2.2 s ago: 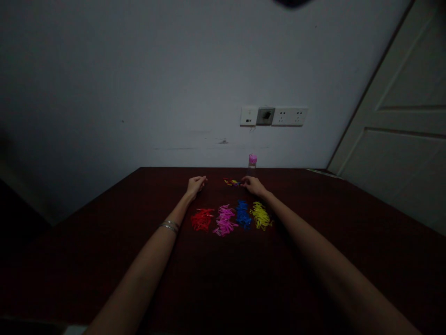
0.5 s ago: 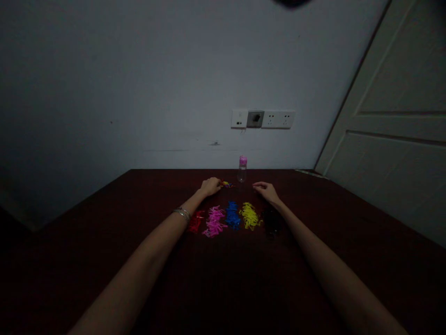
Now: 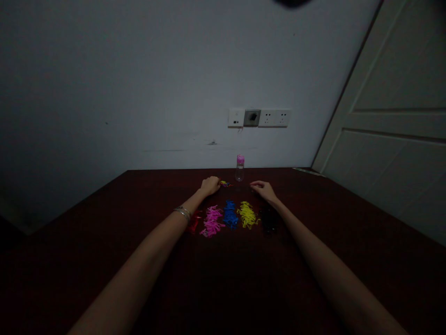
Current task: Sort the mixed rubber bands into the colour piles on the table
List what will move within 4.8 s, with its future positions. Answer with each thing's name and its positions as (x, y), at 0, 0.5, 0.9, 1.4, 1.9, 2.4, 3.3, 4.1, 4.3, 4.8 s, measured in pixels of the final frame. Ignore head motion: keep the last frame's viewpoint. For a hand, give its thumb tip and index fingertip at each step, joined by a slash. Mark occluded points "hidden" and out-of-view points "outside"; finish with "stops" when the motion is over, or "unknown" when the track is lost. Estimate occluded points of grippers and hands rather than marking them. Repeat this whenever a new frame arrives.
yellow rubber band: (222, 182) (243, 200) hidden hidden hidden hidden hidden hidden hidden hidden
left hand: (220, 186)/(219, 186) (241, 201)/(244, 202) (226, 184)/(227, 186) (206, 179)/(208, 185) (206, 179)/(208, 185) (205, 180)/(207, 185) (206, 179)/(208, 186) (217, 188)/(216, 187) (221, 188)/(220, 187) (216, 186)/(215, 185)
right hand: (252, 187)/(250, 186) (252, 187)/(250, 186) (252, 187)/(250, 186) (250, 188)/(248, 188) (235, 187)/(231, 180) (235, 186)/(230, 179) (224, 195)/(216, 188) (258, 190)/(254, 186) stops

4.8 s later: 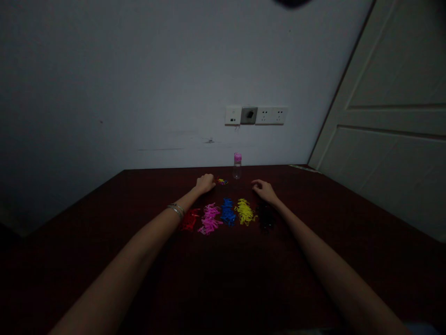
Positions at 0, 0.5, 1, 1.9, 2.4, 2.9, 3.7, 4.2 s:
yellow rubber band: (215, 181) (242, 196) hidden hidden hidden hidden hidden hidden
blue rubber band: hidden hidden hidden hidden hidden (228, 180) (237, 186) (232, 184)
pink rubber band: hidden hidden hidden hidden hidden (229, 181) (239, 189) (234, 187)
left hand: (213, 184)/(213, 184) (239, 195)/(241, 195) (245, 193)/(246, 192) (199, 179)/(202, 182) (198, 180)/(202, 182) (198, 181)/(202, 182) (201, 180)/(203, 181) (226, 184)/(225, 187)
right hand: (255, 188)/(251, 184) (255, 188)/(251, 184) (255, 188)/(251, 185) (233, 186)/(232, 182) (225, 183)/(226, 184) (228, 178)/(229, 180) (239, 186)/(238, 188) (235, 184)/(234, 186)

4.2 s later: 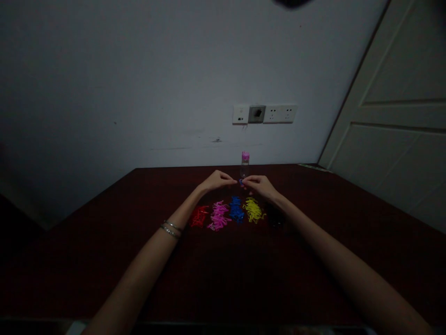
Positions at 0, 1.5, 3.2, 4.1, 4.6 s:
blue rubber band: (240, 182) (237, 196) hidden hidden hidden
pink rubber band: (242, 185) (245, 187) (241, 204) (239, 198) (229, 196)
left hand: (234, 182)/(233, 185) (237, 194)/(236, 196) unknown
right hand: (243, 182)/(242, 184) (245, 183)/(244, 185) (244, 205)/(238, 204) (243, 200)/(239, 199) (233, 200)/(229, 197)

